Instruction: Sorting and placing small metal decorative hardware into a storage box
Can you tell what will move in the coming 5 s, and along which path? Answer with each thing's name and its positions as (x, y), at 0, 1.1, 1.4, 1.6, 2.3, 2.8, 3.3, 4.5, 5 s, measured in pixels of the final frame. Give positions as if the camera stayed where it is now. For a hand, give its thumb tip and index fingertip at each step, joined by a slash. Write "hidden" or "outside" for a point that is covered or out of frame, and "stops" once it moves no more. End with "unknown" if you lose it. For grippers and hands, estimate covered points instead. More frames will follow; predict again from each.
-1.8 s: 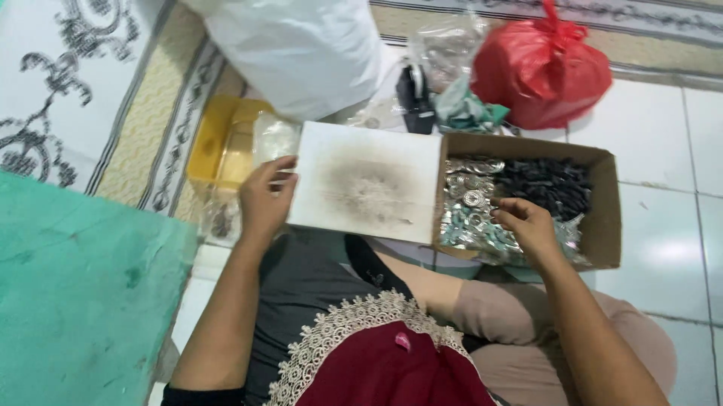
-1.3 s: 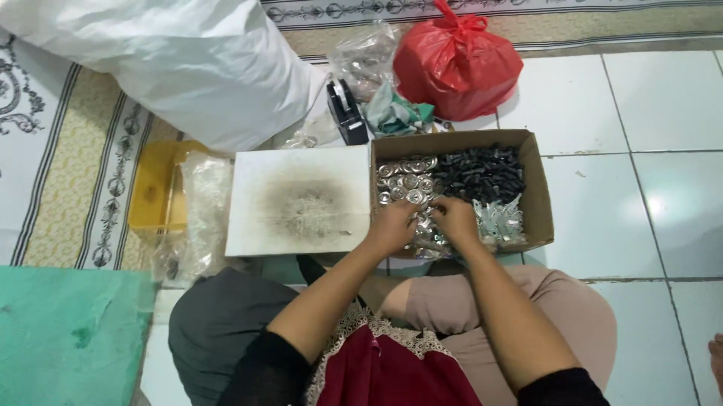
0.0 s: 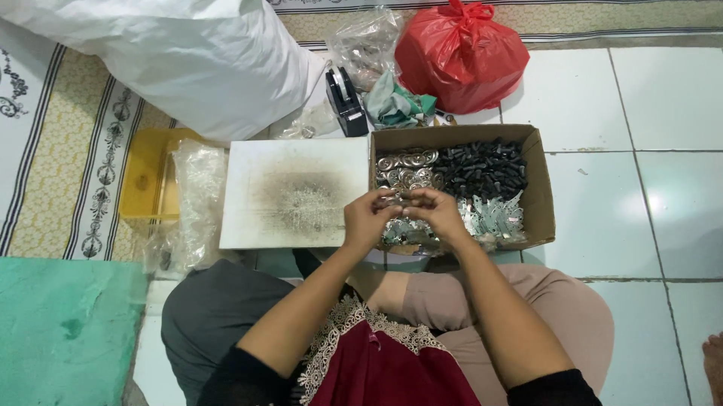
bunch of silver metal discs: (398, 200) (323, 199) (316, 196) (317, 197) (317, 197) (317, 197) (317, 197) (317, 197) hidden
bunch of silver metal discs: hidden hidden hidden hidden hidden hidden (420, 194) (334, 214) (315, 199)
left hand: (401, 211)/(393, 193) (323, 202)/(314, 190) (315, 199)/(308, 186) (305, 195)/(297, 181) (412, 216)/(417, 203) (410, 203)/(416, 191) (414, 195)/(415, 195) (333, 217)/(325, 218) (310, 207)/(304, 198)
right hand: (402, 213)/(407, 194) (330, 200)/(333, 193) (329, 194)/(328, 184) (348, 195)/(342, 182) (433, 204)/(428, 191) (425, 207)/(424, 188) (423, 192)/(425, 186) (335, 221)/(339, 201) (323, 200)/(329, 193)

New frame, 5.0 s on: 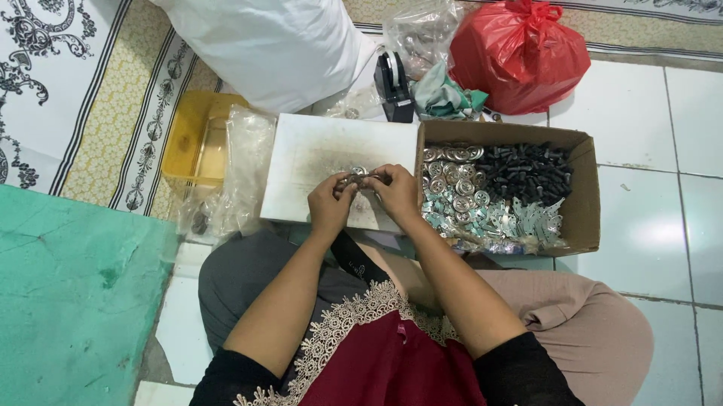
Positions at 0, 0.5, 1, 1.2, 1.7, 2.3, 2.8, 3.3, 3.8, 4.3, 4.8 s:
bunch of silver metal discs: hidden hidden hidden hidden hidden (461, 185) (469, 175) (411, 197) (364, 195) (356, 187) (361, 185)
left hand: (354, 186)/(348, 176) (348, 183)/(347, 174) (437, 212)/(445, 201) (455, 214)/(461, 205) (452, 195)/(456, 171) (450, 189)/(452, 179) (460, 181)/(455, 177) (409, 200)/(399, 191) (362, 200)/(351, 186) (351, 191)/(342, 175) (349, 192)/(346, 181)
right hand: (366, 181)/(373, 174) (407, 178)/(411, 167) (481, 195)/(483, 183) (467, 198)/(470, 188) (458, 194)/(468, 183) (472, 188)/(471, 181) (479, 178)/(482, 173) (421, 197)/(426, 189) (374, 197)/(385, 184) (370, 194)/(379, 178) (380, 199)/(383, 181)

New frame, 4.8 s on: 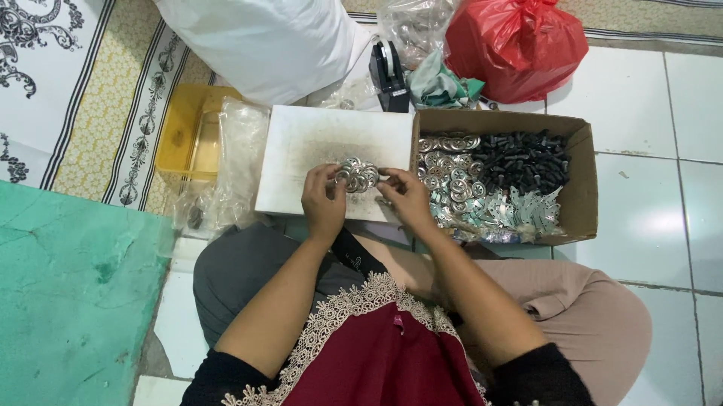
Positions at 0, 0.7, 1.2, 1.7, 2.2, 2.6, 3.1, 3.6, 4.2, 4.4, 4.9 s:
bunch of silver metal discs: hidden hidden hidden hidden (458, 181) (446, 178) (364, 199) (346, 180) stops
left hand: (344, 182)/(340, 171) (448, 205)/(453, 199) (453, 192)/(456, 190) (447, 180)/(450, 179) (454, 174)/(455, 173) (431, 178)/(428, 174) (349, 200)/(342, 189) (338, 182)/(330, 170) (331, 180)/(325, 163) (331, 181)/(326, 166) (390, 207)/(396, 199)
right hand: (375, 188)/(378, 171) (479, 197)/(473, 183) (469, 198)/(467, 186) (462, 196)/(462, 184) (461, 187)/(467, 180) (457, 181)/(473, 157) (378, 206)/(388, 174) (347, 187)/(361, 158) (349, 185)/(365, 154) (361, 172)/(372, 155) (479, 181)/(484, 172)

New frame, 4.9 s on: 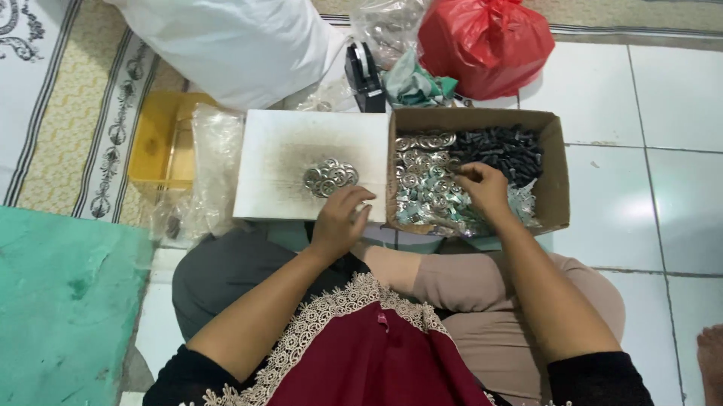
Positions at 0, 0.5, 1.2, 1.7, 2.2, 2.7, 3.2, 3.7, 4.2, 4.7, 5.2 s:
bunch of silver metal discs: hidden hidden (443, 182) (446, 180) (441, 172) (372, 200) (328, 186) (324, 170) (330, 174) stops
left hand: (369, 207)/(375, 198) (434, 205)/(437, 200) (434, 203)/(433, 188) (432, 195)/(432, 188) (442, 175)/(435, 169) (380, 206)/(367, 194) (329, 189)/(322, 180) (313, 175)/(310, 162) (312, 175)/(308, 164) (409, 197)/(415, 185) (414, 198)/(415, 167)
right hand: (457, 177)/(462, 168) (447, 186)/(449, 180) (446, 190)/(453, 181) (453, 180)/(460, 173) (446, 175)/(451, 165) (384, 211)/(391, 195) (335, 190)/(341, 179) (330, 171)/(334, 159) (377, 155)/(377, 146) (469, 186)/(469, 178) (460, 198)/(457, 183)

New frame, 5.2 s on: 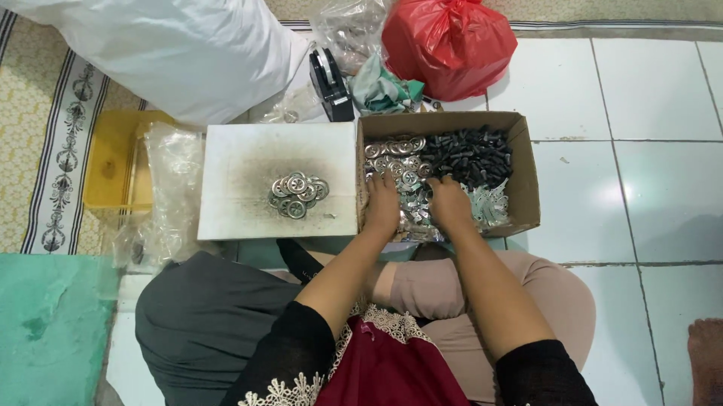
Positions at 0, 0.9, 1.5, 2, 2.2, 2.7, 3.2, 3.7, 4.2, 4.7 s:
bunch of silver metal discs: hidden hidden (395, 182) (321, 213) (304, 204) (288, 190) (291, 190) (296, 193) stops
left hand: (387, 203)/(385, 172) (394, 181)/(397, 180) (385, 180)/(384, 173) (317, 218)/(309, 203) (303, 211)/(294, 200) (284, 196)/(276, 187) (287, 197)/(273, 185) (283, 197)/(276, 191) (394, 224)/(399, 215) (388, 196)/(390, 174)
right hand: (433, 199)/(429, 184) (433, 194)/(432, 186) (400, 184)/(407, 174) (329, 216)/(338, 196) (311, 208)/(318, 191) (296, 197)/(298, 184) (308, 190)/(310, 182) (349, 180)/(350, 170) (425, 188)/(425, 178) (417, 189)/(409, 171)

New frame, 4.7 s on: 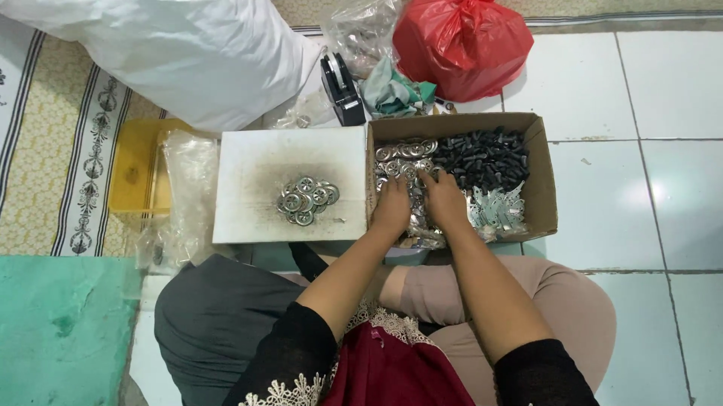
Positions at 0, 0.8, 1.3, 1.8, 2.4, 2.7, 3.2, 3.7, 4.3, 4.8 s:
bunch of silver metal discs: hidden hidden (409, 179) (350, 215) (307, 191) stops
left hand: (399, 199)/(402, 177) (398, 199)/(403, 195) (401, 181)/(398, 178) (347, 220)/(343, 206) (295, 200)/(291, 186) (301, 198)/(298, 181) (286, 195)/(285, 178) (319, 198)/(313, 182) (407, 195)/(410, 179) (397, 174)/(396, 167)
right hand: (429, 192)/(421, 174) (429, 194)/(431, 183) (419, 180)/(427, 169) (354, 222)/(361, 204) (321, 191)/(325, 176) (316, 194)/(320, 181) (328, 185)/(331, 180) (357, 185)/(357, 174) (421, 181)/(420, 171) (411, 184)/(409, 163)

